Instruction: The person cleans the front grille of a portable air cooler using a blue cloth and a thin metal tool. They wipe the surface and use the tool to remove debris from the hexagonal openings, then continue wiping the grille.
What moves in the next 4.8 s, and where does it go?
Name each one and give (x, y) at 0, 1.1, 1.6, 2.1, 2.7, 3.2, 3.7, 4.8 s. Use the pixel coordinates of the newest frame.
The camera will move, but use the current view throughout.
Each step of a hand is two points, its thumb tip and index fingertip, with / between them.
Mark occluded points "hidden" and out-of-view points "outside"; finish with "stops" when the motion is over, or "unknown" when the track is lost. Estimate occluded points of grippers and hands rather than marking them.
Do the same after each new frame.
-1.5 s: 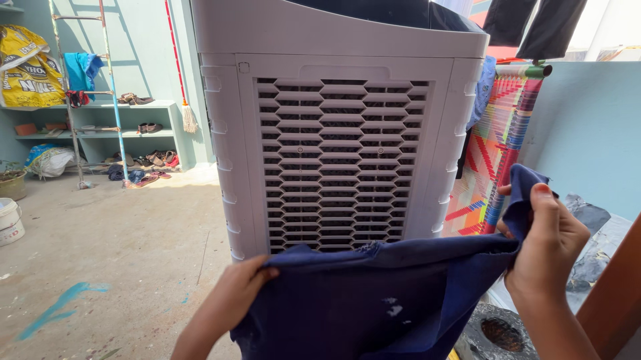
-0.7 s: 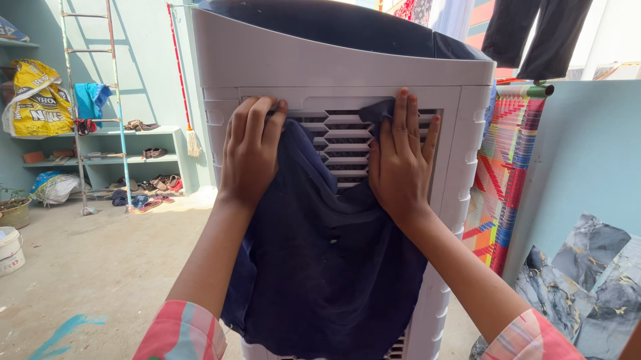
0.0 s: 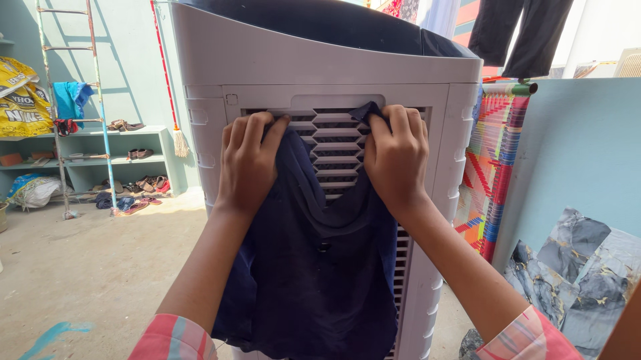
dark blue cloth: (316, 260) (331, 256) (338, 264) (328, 262) (327, 266) (328, 260) (332, 269) (341, 260)
left hand: (275, 132)/(283, 113) (298, 136)/(299, 119) (292, 140)/(294, 118) (298, 140)/(296, 121) (293, 143)/(298, 122) (296, 137)/(298, 121) (295, 142)/(301, 121) (294, 147)/(302, 123)
right hand: (375, 131)/(373, 118) (365, 136)/(361, 127) (393, 133)/(391, 126) (336, 128)/(336, 111) (369, 144)/(366, 130) (342, 158)/(335, 132) (360, 165)/(343, 153) (418, 150)/(433, 118)

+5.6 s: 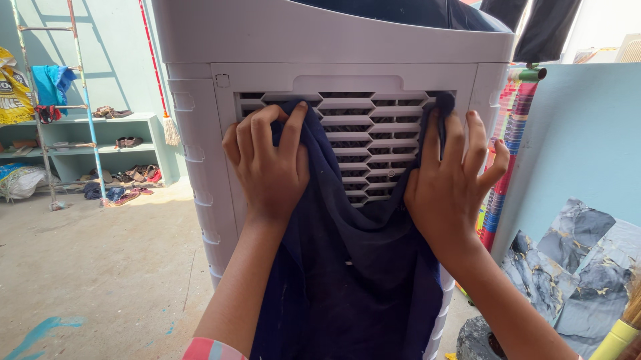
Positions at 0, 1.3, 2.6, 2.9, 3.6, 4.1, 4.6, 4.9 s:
dark blue cloth: (353, 262) (344, 263) (328, 257) (330, 248) (332, 240) (328, 242) (317, 249) (317, 252)
left hand: (292, 133)/(301, 107) (287, 135)/(296, 105) (285, 131)/(293, 107) (286, 128)/(291, 105) (281, 127)/(286, 107) stops
right hand: (430, 166)/(438, 121) (415, 128)/(417, 124) (377, 128)/(376, 120) (373, 149)/(364, 130) (398, 134)/(395, 116) (380, 149)/(376, 120) (302, 153)/(328, 131) (313, 139)/(320, 127)

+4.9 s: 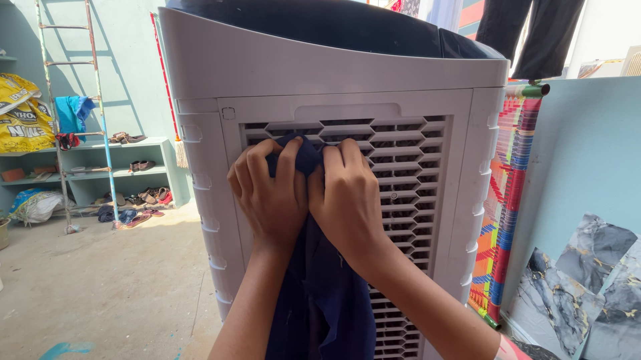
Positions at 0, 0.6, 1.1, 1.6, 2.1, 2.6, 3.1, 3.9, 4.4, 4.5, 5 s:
dark blue cloth: (325, 282) (335, 273) (339, 280) (347, 282) (319, 282) (335, 288) (352, 294) (348, 301) (324, 300) (320, 302) (329, 308)
left hand: (291, 163)/(295, 143) (288, 163)/(294, 141) (286, 165)/(291, 148) (290, 172)/(295, 152) (291, 171)/(294, 154) (292, 165)/(298, 148) (288, 172)/(296, 155) (286, 174)/(295, 158) (289, 175)/(293, 159) stops
right hand: (319, 170)/(326, 158) (354, 174)/(355, 160) (391, 179)/(385, 182) (386, 198)/(386, 184) (334, 189)/(333, 164) (374, 169)/(362, 155) (399, 186)/(388, 170) (403, 199)/(389, 184) (337, 232)/(330, 189) (338, 239)/(335, 189) (357, 215)/(338, 181)

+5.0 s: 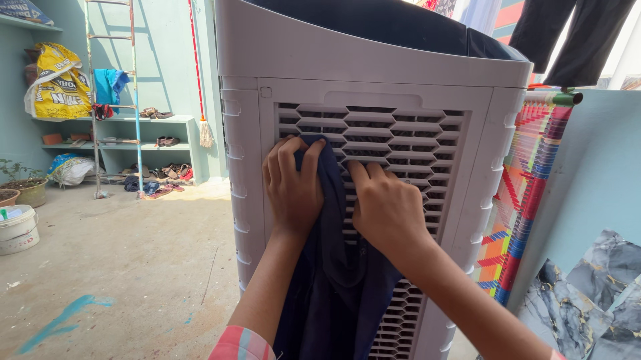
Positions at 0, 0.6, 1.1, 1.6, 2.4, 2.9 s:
dark blue cloth: (335, 275) (353, 267) (362, 242) (348, 243) (354, 258) (353, 270)
left hand: (312, 158)/(317, 143) (307, 163)/(317, 142) (311, 160)/(316, 138) (311, 159)/(315, 141) (312, 168)/(317, 145) (316, 176)/(318, 154)
right hand: (369, 197)/(356, 164) (409, 204)/(387, 164) (402, 96)/(407, 87) (349, 123)/(357, 102) (405, 141)/(399, 129) (394, 179)/(416, 157)

